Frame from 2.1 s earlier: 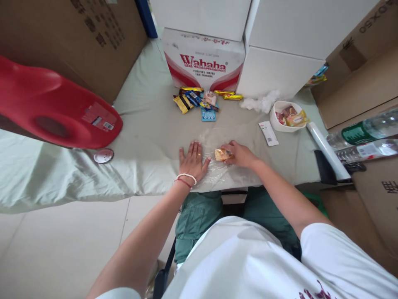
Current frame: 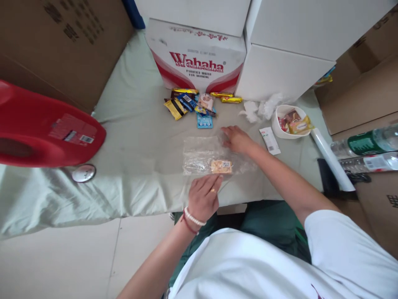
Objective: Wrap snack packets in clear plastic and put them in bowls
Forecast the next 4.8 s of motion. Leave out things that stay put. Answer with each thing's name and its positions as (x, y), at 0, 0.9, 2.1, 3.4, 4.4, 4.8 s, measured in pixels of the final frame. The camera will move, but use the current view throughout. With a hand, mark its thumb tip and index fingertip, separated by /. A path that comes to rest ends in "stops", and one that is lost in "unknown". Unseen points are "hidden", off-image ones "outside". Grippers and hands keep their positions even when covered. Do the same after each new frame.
orange snack packet: (221, 167) (220, 165) (212, 162) (282, 116) stops
clear plastic sheet: (215, 156) (213, 164) (212, 162) (282, 116) stops
clear plastic sheet: (250, 113) (250, 113) (250, 113) (250, 113) (238, 176) (233, 197)
right hand: (225, 142)/(221, 131) (226, 175)/(214, 173) (220, 158)/(218, 159) (284, 106)/(284, 112) (242, 185)/(242, 181) (243, 195)/(241, 191)

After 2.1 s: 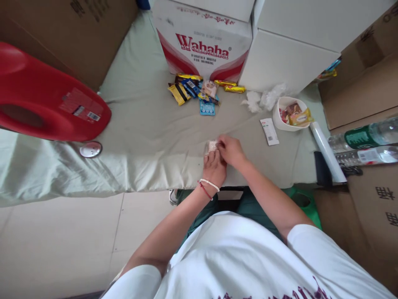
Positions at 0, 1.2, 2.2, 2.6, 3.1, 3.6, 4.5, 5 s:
orange snack packet: (213, 147) (283, 108) stops
clear plastic sheet: (212, 148) (283, 108) stops
clear plastic sheet: (252, 102) (252, 102) (237, 159) (230, 175) (250, 160) (246, 159) (250, 163) (232, 156)
left hand: (222, 162)/(225, 153) (189, 169)/(191, 165) (213, 167)/(212, 160) (233, 176)/(230, 174) (173, 169)/(171, 159) (176, 168)/(170, 156) (204, 171)/(200, 166) (215, 151)/(207, 154)
right hand: (220, 143)/(218, 144) (286, 98)/(285, 104) (240, 168)/(240, 165) (241, 176)/(239, 174) (257, 167)/(252, 164) (254, 167)/(249, 163) (257, 167)/(255, 166) (253, 153)/(251, 156)

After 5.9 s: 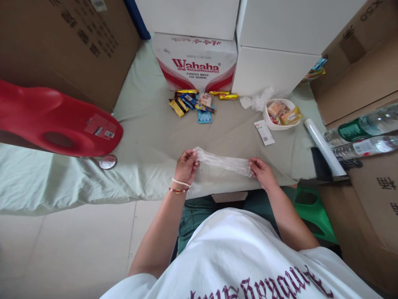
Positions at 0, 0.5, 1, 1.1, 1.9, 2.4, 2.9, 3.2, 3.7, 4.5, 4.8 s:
clear plastic sheet: (224, 162) (220, 154) (211, 155) (214, 156) (227, 166) (235, 168) (237, 157) (232, 153) (231, 148) (226, 156) (224, 161)
left hand: (199, 153)/(193, 154) (203, 156)/(194, 154) (222, 162)/(219, 164) (223, 161)/(220, 162) (219, 163)/(215, 164) (225, 158)/(226, 161) (230, 154)/(223, 154) (220, 150)/(212, 149) (220, 149)/(213, 143) (208, 149)/(205, 154) (202, 150)/(200, 157)
right hand: (249, 161)/(249, 161) (229, 167)/(225, 163) (224, 174)/(218, 176) (227, 171)/(222, 172) (233, 160)/(234, 162) (240, 160)/(240, 163) (247, 152)/(246, 156) (248, 149)/(248, 153) (246, 141)/(238, 146) (239, 139)/(237, 145) (237, 143)/(233, 144)

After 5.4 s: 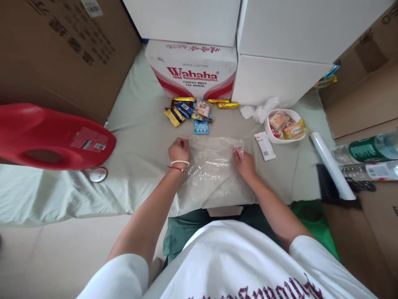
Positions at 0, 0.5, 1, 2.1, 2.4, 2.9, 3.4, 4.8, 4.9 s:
pink snack packet: (203, 108) (203, 108) (203, 108) (203, 108) (203, 108) (203, 108) hidden (219, 156) (215, 161)
left hand: (186, 139)/(187, 146) (207, 168)/(205, 155) (193, 168)/(186, 154) unknown
right hand: (233, 152)/(230, 154) (227, 150)/(227, 154) (255, 146)/(256, 143) (248, 159)/(252, 158) (242, 161)/(239, 155) (247, 136)/(246, 136) unknown

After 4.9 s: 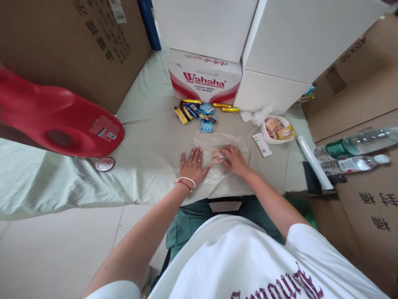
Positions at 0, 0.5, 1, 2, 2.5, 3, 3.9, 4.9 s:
left hand: (209, 165)/(203, 150) (197, 178)/(206, 171) (200, 158)/(200, 162) (226, 160)/(211, 143) (200, 150)/(198, 145) (203, 147)/(203, 145) (209, 152)/(206, 151) (225, 170)/(229, 161)
right hand: (222, 160)/(219, 149) (238, 181)/(234, 177) (238, 157)/(234, 159) (222, 142)/(221, 142) (223, 142)/(225, 142) (222, 161)/(213, 159) (221, 168)/(215, 165) (229, 151)/(228, 151)

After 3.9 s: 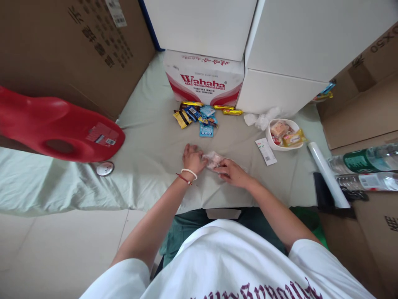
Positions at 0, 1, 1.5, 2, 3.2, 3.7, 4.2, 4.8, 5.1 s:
pink snack packet: (215, 161) (219, 162) (221, 158) hidden hidden (290, 141) stops
clear plastic sheet: (213, 160) (219, 161) (221, 158) hidden hidden (290, 141) stops
clear plastic sheet: (263, 121) (263, 121) (263, 121) (263, 121) (253, 122) (235, 173) (228, 169) (222, 185) (224, 192)
left hand: (207, 158)/(204, 156) (223, 178)/(228, 168) (197, 187)/(200, 182) (194, 184)/(195, 179) (191, 187)/(191, 195) (226, 175)/(227, 175) (217, 166)/(213, 167) (208, 187)/(208, 193) (207, 190)/(208, 196)
right hand: (219, 176)/(213, 172) (228, 158)/(228, 158) (207, 165)/(210, 157) unknown

